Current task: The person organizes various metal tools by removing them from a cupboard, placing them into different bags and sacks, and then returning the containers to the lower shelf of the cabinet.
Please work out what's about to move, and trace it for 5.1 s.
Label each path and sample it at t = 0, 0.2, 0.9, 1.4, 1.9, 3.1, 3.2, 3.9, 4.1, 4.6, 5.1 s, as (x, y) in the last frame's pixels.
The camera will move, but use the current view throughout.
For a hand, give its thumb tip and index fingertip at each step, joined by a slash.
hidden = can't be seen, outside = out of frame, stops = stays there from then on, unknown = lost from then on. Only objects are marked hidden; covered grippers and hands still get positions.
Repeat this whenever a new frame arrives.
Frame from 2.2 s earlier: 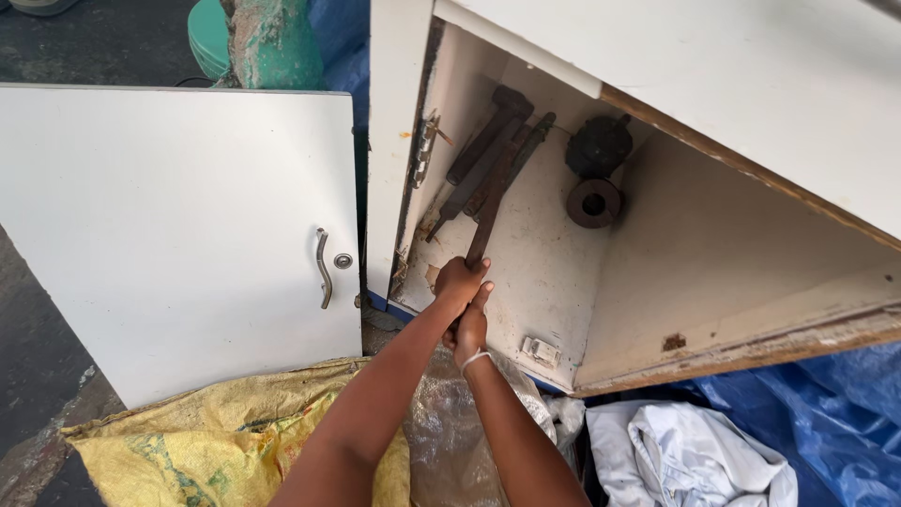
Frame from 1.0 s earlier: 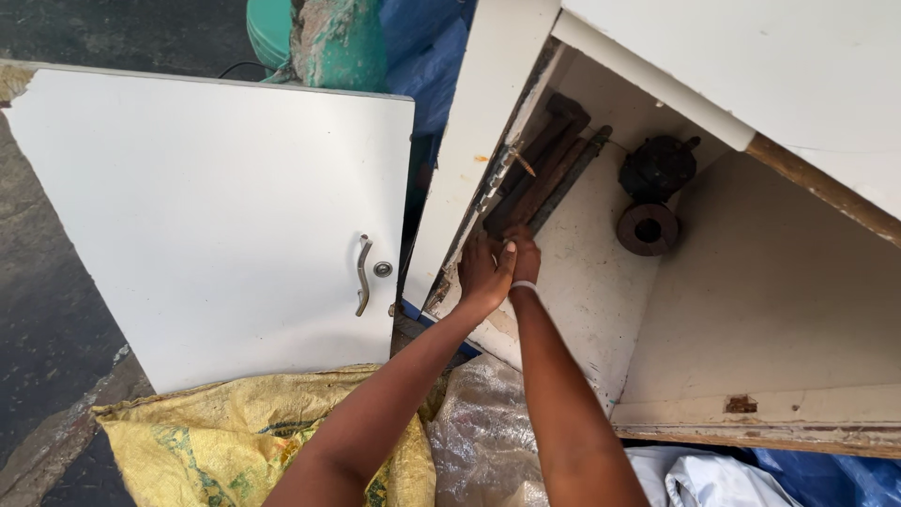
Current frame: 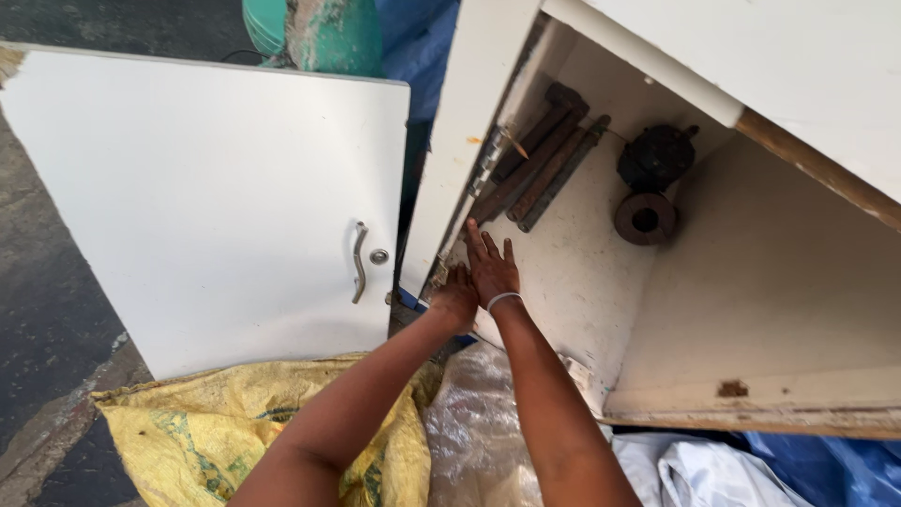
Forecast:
round metal pulley: hidden hidden outside outside hidden outside outside (676, 436) (623, 387) (557, 324) (578, 309)
translucent woven sack: (476, 430) (476, 430) (476, 430) (461, 436) (462, 444) (498, 466) stops
left hand: (473, 330)/(468, 273) (467, 328)/(468, 270) (486, 333)/(509, 292) outside outside (656, 497)/(641, 481) outside/(660, 487) (657, 379)/(660, 428) (611, 343)/(609, 350) (571, 315)/(543, 301) (530, 311)/(506, 273)
right hand: (480, 273)/(467, 235) (487, 277)/(472, 238) (632, 494)/(627, 468) outside/(622, 492) (583, 492)/(584, 483) outside outside (623, 457)/(724, 425) (600, 410)/(674, 386) (530, 354)/(577, 302) (568, 302)/(599, 285)

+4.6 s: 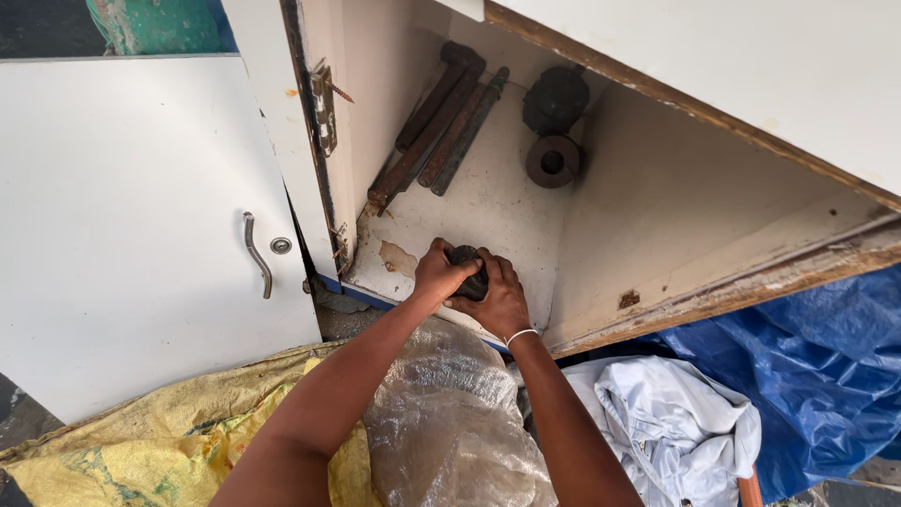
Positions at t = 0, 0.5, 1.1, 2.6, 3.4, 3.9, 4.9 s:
round metal pulley: (466, 273) (489, 257) (495, 258) (549, 196) (565, 183) stops
left hand: (479, 263)/(455, 256) (447, 268)/(422, 238) (448, 285)/(422, 245) (442, 296)/(420, 246) (443, 294)/(421, 243) (444, 283)/(427, 239) (617, 487)/(614, 473)
right hand: (446, 307)/(483, 249) (479, 252)/(507, 231) (442, 293)/(473, 264) (496, 223)/(533, 219) (503, 226)/(530, 224) (525, 319)/(509, 312) outside

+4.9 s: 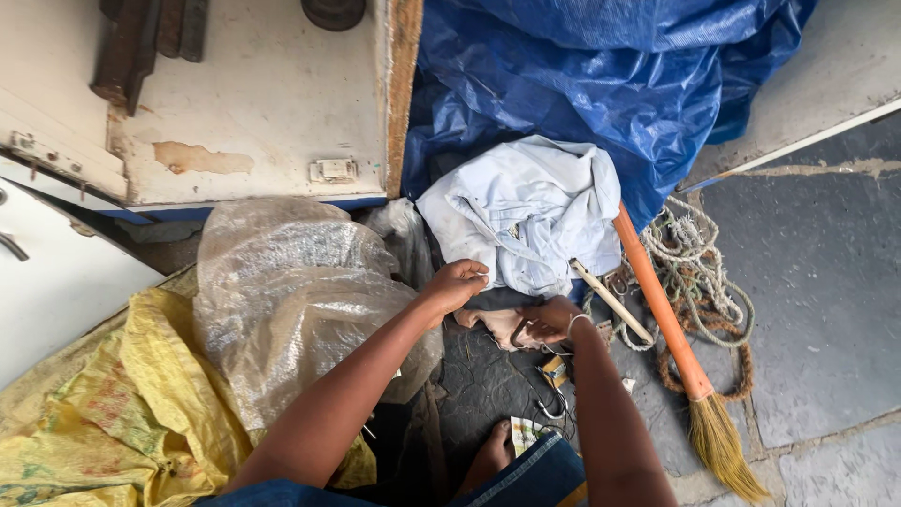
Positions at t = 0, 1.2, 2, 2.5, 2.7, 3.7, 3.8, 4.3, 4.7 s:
bent rusty metal rod: (524, 328) (529, 287) (507, 260) (491, 271) (485, 277) (490, 299) (481, 301) (475, 302) (476, 313)
flat metal spanner plate: hidden hidden (541, 251) (473, 255) (469, 259) (476, 277) (472, 272) stops
short silver metal cylinder: hidden hidden hidden hidden hidden (545, 295) (508, 289) (491, 283) (492, 284)
thin metal rod: hidden hidden hidden hidden hidden (586, 356) (586, 356) (552, 315) (532, 289)
crumpled paper scrap: hidden (589, 366) (589, 366) (599, 380) (584, 362) (594, 278) stops
left hand: (485, 282)/(486, 274) (519, 311)/(528, 277) (486, 234)/(525, 255) (497, 266)/(496, 277) (496, 257)/(487, 279) (500, 263)/(525, 283) (494, 261)/(522, 276) (490, 258)/(505, 278) (486, 259)/(512, 284)
right hand: (518, 314)/(535, 330) (540, 326)/(552, 332) (572, 250)/(571, 249) (574, 350)/(603, 344) (587, 326)/(601, 334) (552, 294)/(555, 280) (555, 295)/(542, 275) (544, 342)/(558, 337) (561, 283)/(552, 288)

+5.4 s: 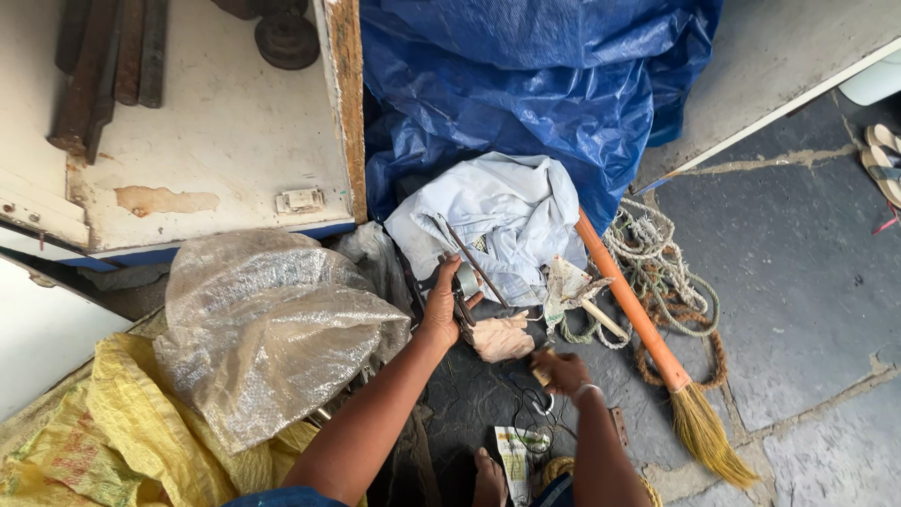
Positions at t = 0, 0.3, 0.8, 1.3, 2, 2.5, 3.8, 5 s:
translucent woven sack: (279, 338) (279, 338) (279, 338) (279, 338) (274, 377) (273, 356) (275, 363) (296, 354)
brass padlock: (542, 375) (610, 310) (561, 306) (492, 300) (411, 328) (365, 344) (344, 322) (344, 322)
flat metal spanner plate: (432, 279) (433, 269) (425, 262) (340, 299) hidden hidden hidden hidden
short silver metal cylinder: (465, 280) (461, 280) (459, 278) (384, 331) hidden hidden hidden hidden
thin metal rod: (476, 263) (476, 263) (476, 253) (416, 272) (342, 420) hidden (369, 292) hidden
left hand: (455, 258)/(466, 264) (451, 261)/(464, 267) (443, 258)/(455, 263) (394, 308)/(410, 303) (295, 342)/(274, 316) (281, 310)/(294, 293) (279, 321)/(290, 307) (281, 387)/(209, 282)
right hand: (538, 353)/(550, 362) (628, 290)/(599, 288) (482, 301)/(492, 288) (454, 272)/(472, 294) (391, 404)/(412, 411) (334, 317)/(345, 337) (359, 293)/(337, 277) (388, 386)/(420, 367)

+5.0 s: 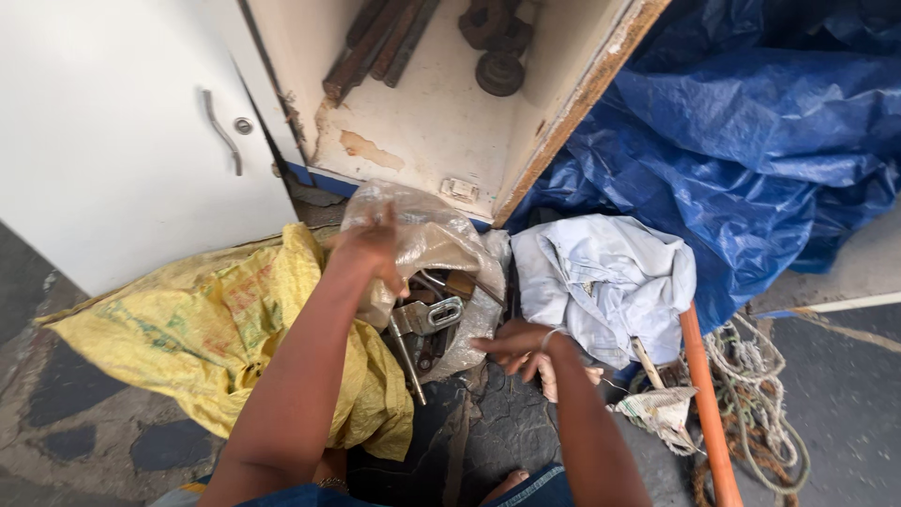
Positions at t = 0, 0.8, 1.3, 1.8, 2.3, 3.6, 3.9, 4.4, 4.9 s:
translucent woven sack: (429, 279) (430, 265) (470, 251) (448, 223) (456, 229) (439, 225) (457, 269) (442, 261) (458, 265)
flat metal strip: hidden hidden hidden hidden hidden (500, 378) (652, 267) hidden hidden
left hand: (408, 299)/(390, 203) (377, 209)/(371, 211) (352, 143)/(359, 145) (301, 112)/(310, 104) (499, 204)/(473, 185) (492, 239)/(508, 182) (530, 367)/(538, 285) (448, 157)/(447, 157) (561, 262)/(530, 214)
right hand: (474, 346)/(497, 350) (480, 282)/(483, 288) (605, 226)/(593, 217) (614, 213)/(612, 192) (570, 210)/(551, 219) (511, 377)/(514, 360) (670, 284)/(683, 284) (589, 234)/(582, 254) (577, 292)/(590, 291)

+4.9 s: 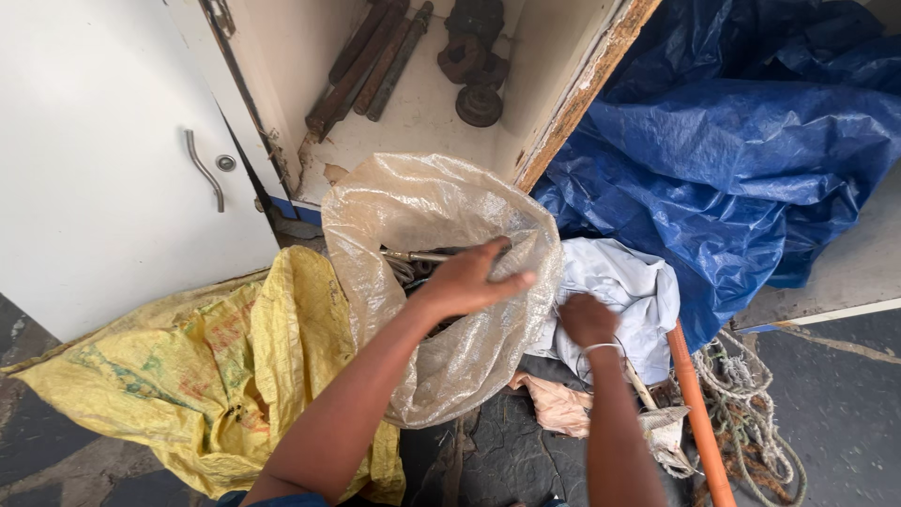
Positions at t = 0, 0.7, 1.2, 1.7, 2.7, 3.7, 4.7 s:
translucent woven sack: (439, 286) (432, 285) (433, 283) (429, 289) (427, 281) (411, 281) (427, 296)
thin black wire: hidden (593, 369) (628, 258) (569, 272) (584, 377) stops
left hand: (538, 283)/(509, 238) (469, 229)/(448, 205) (434, 184)/(442, 195) (413, 179)/(429, 196) (446, 196)/(429, 199) (556, 313)/(536, 193) (422, 210)/(421, 202)
right hand: (561, 316)/(574, 315) (508, 346)/(517, 332) (641, 271)/(645, 278) (556, 259)/(561, 264) (492, 324)/(486, 316) (765, 219)/(723, 235) (398, 311)/(396, 292)

